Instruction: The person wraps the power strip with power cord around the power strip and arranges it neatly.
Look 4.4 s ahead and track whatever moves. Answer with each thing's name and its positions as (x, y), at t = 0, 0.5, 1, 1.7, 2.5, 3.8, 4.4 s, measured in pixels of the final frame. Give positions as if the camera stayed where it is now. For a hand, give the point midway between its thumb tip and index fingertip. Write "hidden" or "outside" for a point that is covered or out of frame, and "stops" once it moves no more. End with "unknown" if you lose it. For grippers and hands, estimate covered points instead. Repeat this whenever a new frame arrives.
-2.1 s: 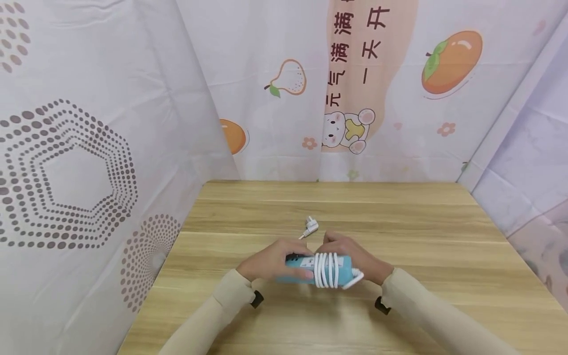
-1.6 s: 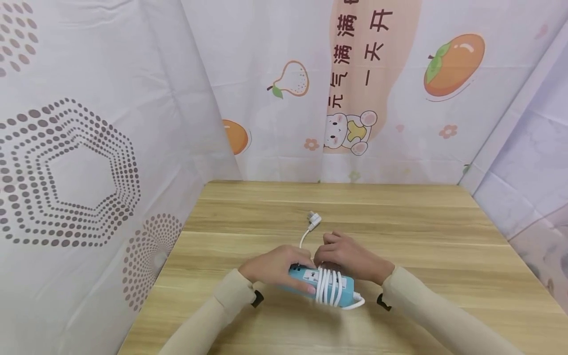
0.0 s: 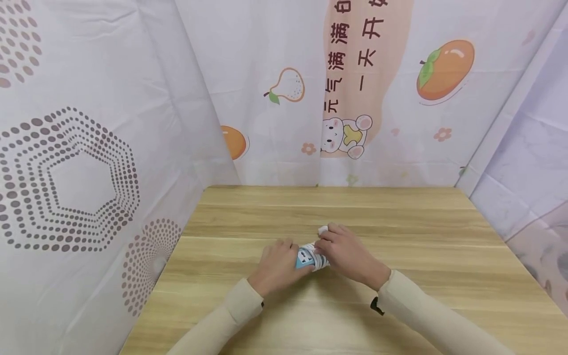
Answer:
blue power strip with white cord: (308, 257) (304, 240) (300, 230) (307, 237) (316, 266) (319, 272) (316, 256)
left hand: (303, 265) (298, 251) (296, 243) (302, 240) (314, 269) (310, 281) (314, 258)

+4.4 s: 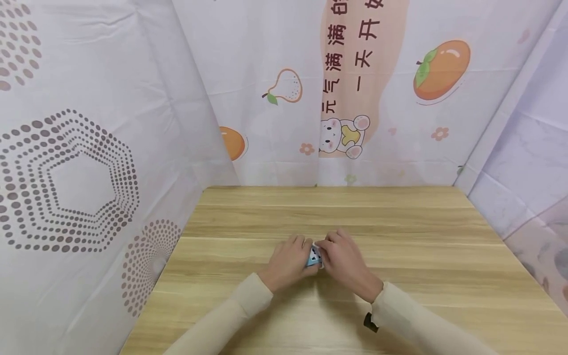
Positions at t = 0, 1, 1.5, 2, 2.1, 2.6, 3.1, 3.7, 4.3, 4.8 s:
blue power strip with white cord: (314, 255) (316, 245) (312, 250) (313, 252) (312, 253) (312, 251) (312, 246) (315, 246) (320, 236) (318, 235)
left hand: (312, 257) (312, 250) (303, 254) (301, 253) (301, 253) (299, 252) (300, 245) (302, 251) (307, 245) (306, 243)
right hand: (316, 249) (315, 259) (318, 254) (322, 255) (322, 255) (318, 256) (322, 252) (325, 260) (320, 250) (320, 250)

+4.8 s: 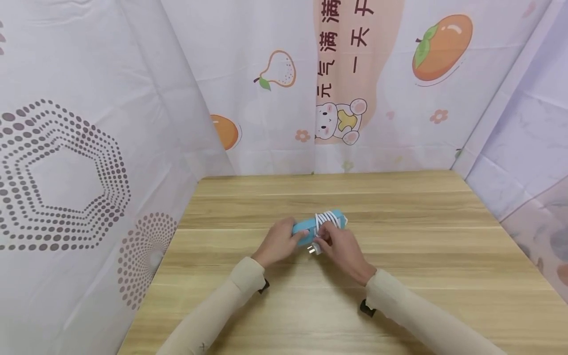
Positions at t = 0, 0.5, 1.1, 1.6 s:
blue power strip with white cord: (314, 226) (314, 226) (314, 235) (315, 242)
left hand: (302, 234) (302, 233) (308, 242) (307, 250)
right hand: (316, 240) (319, 228) (319, 236) (314, 247)

